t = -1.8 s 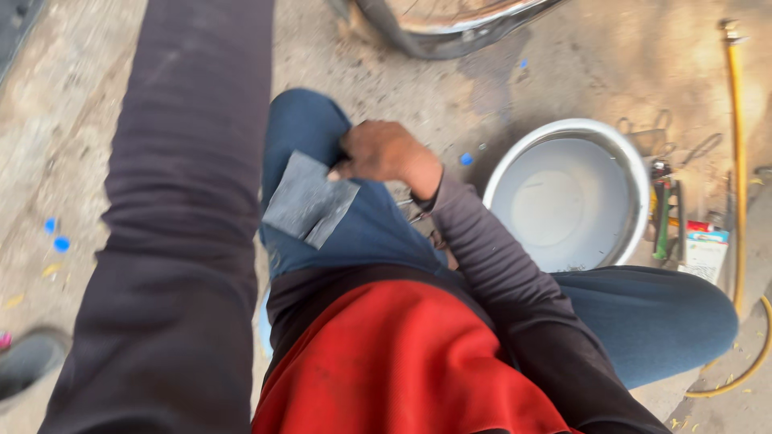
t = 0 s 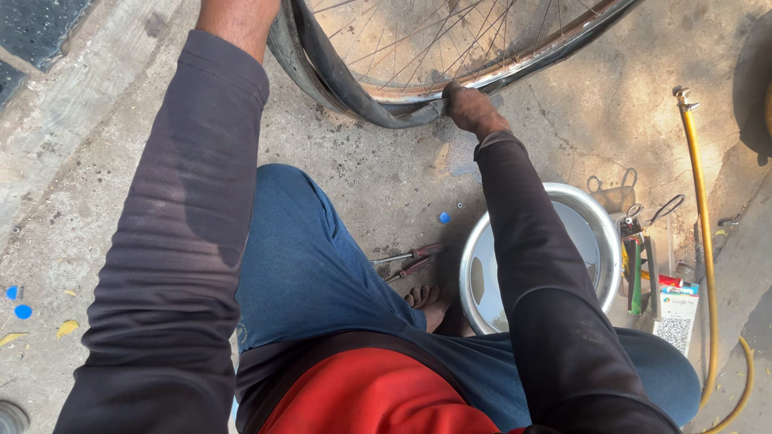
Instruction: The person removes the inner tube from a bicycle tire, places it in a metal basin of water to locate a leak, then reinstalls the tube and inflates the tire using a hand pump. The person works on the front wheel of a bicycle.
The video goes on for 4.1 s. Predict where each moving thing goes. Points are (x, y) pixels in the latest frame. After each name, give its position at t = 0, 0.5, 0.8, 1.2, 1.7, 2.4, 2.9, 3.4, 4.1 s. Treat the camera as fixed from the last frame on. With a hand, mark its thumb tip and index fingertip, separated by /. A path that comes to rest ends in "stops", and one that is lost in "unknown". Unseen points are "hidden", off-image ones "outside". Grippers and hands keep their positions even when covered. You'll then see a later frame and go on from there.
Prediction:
bicycle front wheel with tire: (440, 42) (434, 46) (428, 48) (412, 33) (409, 27) outside outside outside outside
black inner tube: (350, 87) (347, 89) (347, 95) (342, 88) (341, 98) (326, 82) (365, 93) hidden hidden
grey rubber sheet piece: (437, 108) (435, 103) (427, 108) (452, 94) (452, 94) (452, 94) hidden hidden hidden
right hand: (439, 103)/(442, 93) (441, 103)/(441, 93) (431, 108)/(446, 84) (382, 122)/(392, 92) (355, 115)/(348, 101) (327, 101)/(303, 72) (321, 9)/outside outside (359, 38)/outside

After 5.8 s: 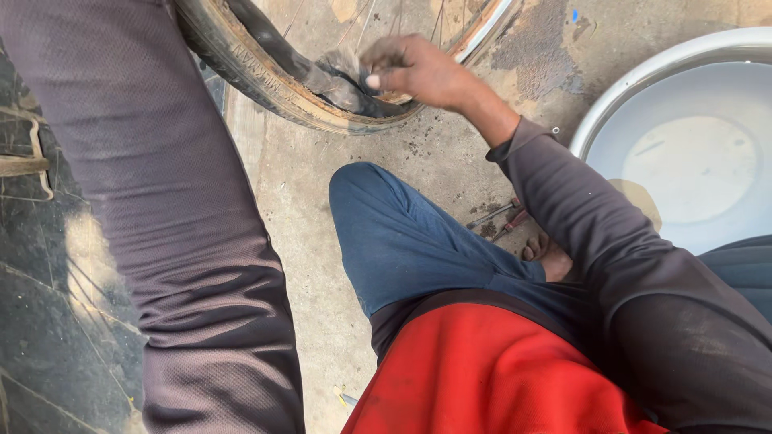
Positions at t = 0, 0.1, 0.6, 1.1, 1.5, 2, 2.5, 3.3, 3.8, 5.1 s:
bicycle front wheel with tire: hidden hidden (354, 13) outside outside outside outside (373, 5) outside outside
black inner tube: (275, 46) (275, 45) (256, 25) (289, 57) (286, 55) (285, 55) (242, 8) hidden hidden hidden
grey rubber sheet piece: (330, 84) (333, 84) (327, 79) (301, 61) (314, 53) hidden hidden hidden hidden hidden
right hand: (372, 84)/(367, 65) (370, 88)/(367, 75) (338, 106)/(352, 86) (319, 74)/(314, 59) (333, 29)/(331, 47) (315, 79)/(313, 75) (305, 71)/(311, 59) (333, 106)/(317, 98) (388, 101)/(376, 77) outside

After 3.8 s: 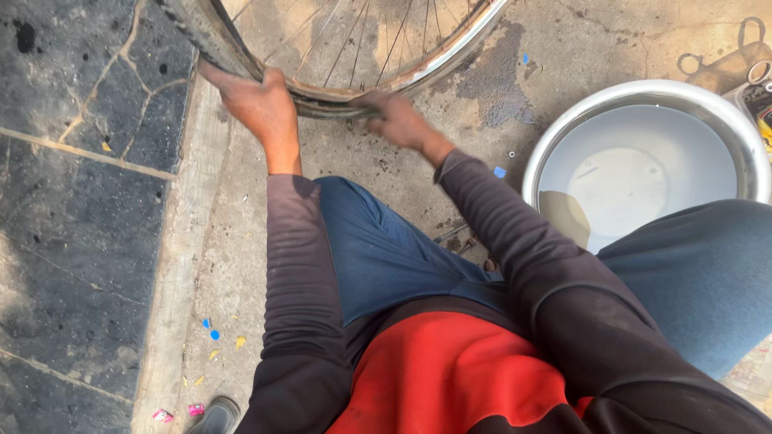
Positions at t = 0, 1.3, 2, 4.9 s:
bicycle front wheel with tire: (350, 30) outside outside (400, 4)
left hand: (270, 75)/(200, 55) (269, 36)/(221, 31) (288, 41)/(227, 34) unknown
right hand: (360, 123)/(350, 101) outside outside (319, 80)/(303, 71)

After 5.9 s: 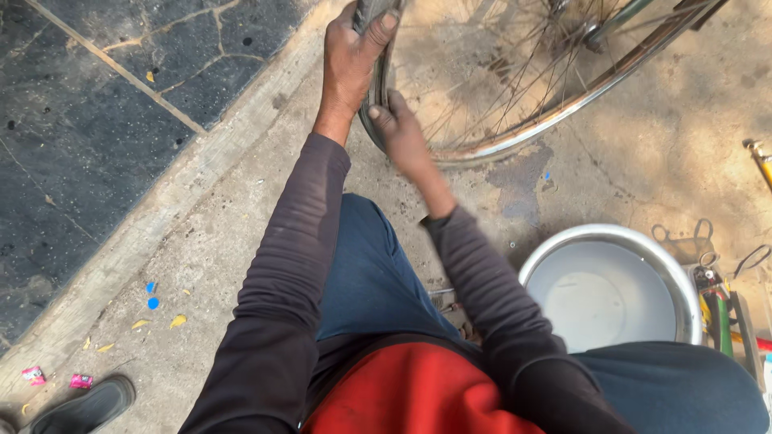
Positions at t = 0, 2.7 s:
bicycle front wheel with tire: (519, 54) (411, 153)
long flat screwdriver: (442, 291) (619, 310)
left hand: (391, 31)/(390, 10) (378, 126)/(357, 107)
right hand: (377, 108)/(383, 90) (633, 314)/(640, 321)

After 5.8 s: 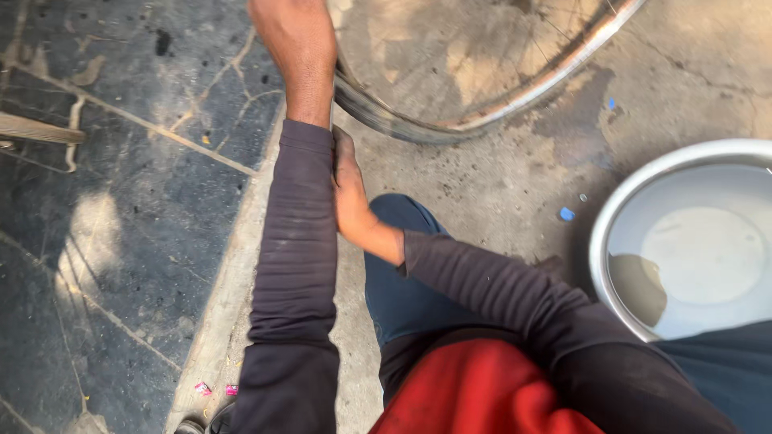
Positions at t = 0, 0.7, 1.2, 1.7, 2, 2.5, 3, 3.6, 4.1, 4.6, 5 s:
bicycle front wheel with tire: hidden hidden (441, 83) (437, 83) (430, 94) (451, 87) (448, 87) (422, 78) (423, 82) (451, 66) (443, 76)
long flat screwdriver: hidden (466, 138) (471, 111) (483, 115) (470, 118) (478, 162) (411, 172) (449, 112) (444, 112) (432, 185) (428, 184)
right hand: (325, 152)/(328, 122) (482, 135)/(478, 131) (481, 101)/(495, 86) (489, 107)/(498, 95) (477, 103)/(490, 99) (483, 176)/(489, 171) (378, 177)/(368, 182) (470, 97)/(481, 100) (462, 114)/(475, 105) (429, 170)/(421, 164) (414, 200)/(413, 200)

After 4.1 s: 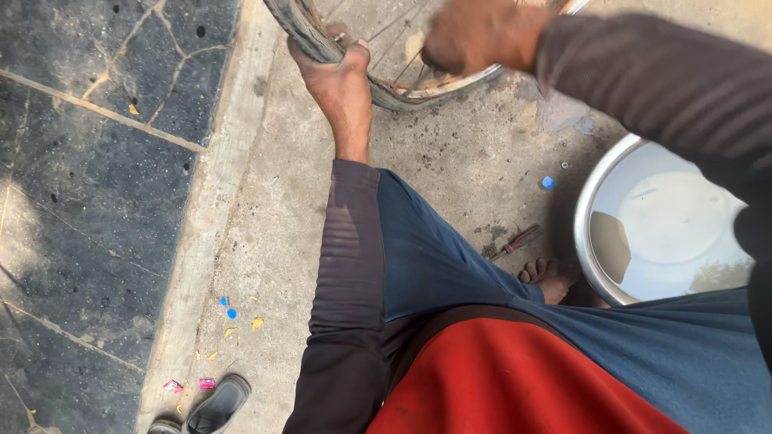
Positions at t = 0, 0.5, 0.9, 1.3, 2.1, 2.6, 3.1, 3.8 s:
bicycle front wheel with tire: (398, 36) (433, 17) (423, 29) (420, 31) outside outside outside outside
long flat screwdriver: (422, 72) (409, 155) (405, 155) (398, 155) (403, 57) (393, 74) (391, 133) (395, 122)
left hand: (359, 47)/(308, 18) (377, 50)/(323, 16) (368, 48)/(330, 20) (366, 42)/(307, 13) outside outside outside outside
right hand: (443, 75)/(456, 64) (405, 138)/(396, 132) (391, 173)/(390, 173) (393, 173)/(391, 175) (421, 49)/(432, 33) (410, 59)/(425, 50) (395, 153)/(385, 151) (407, 132)/(412, 114)

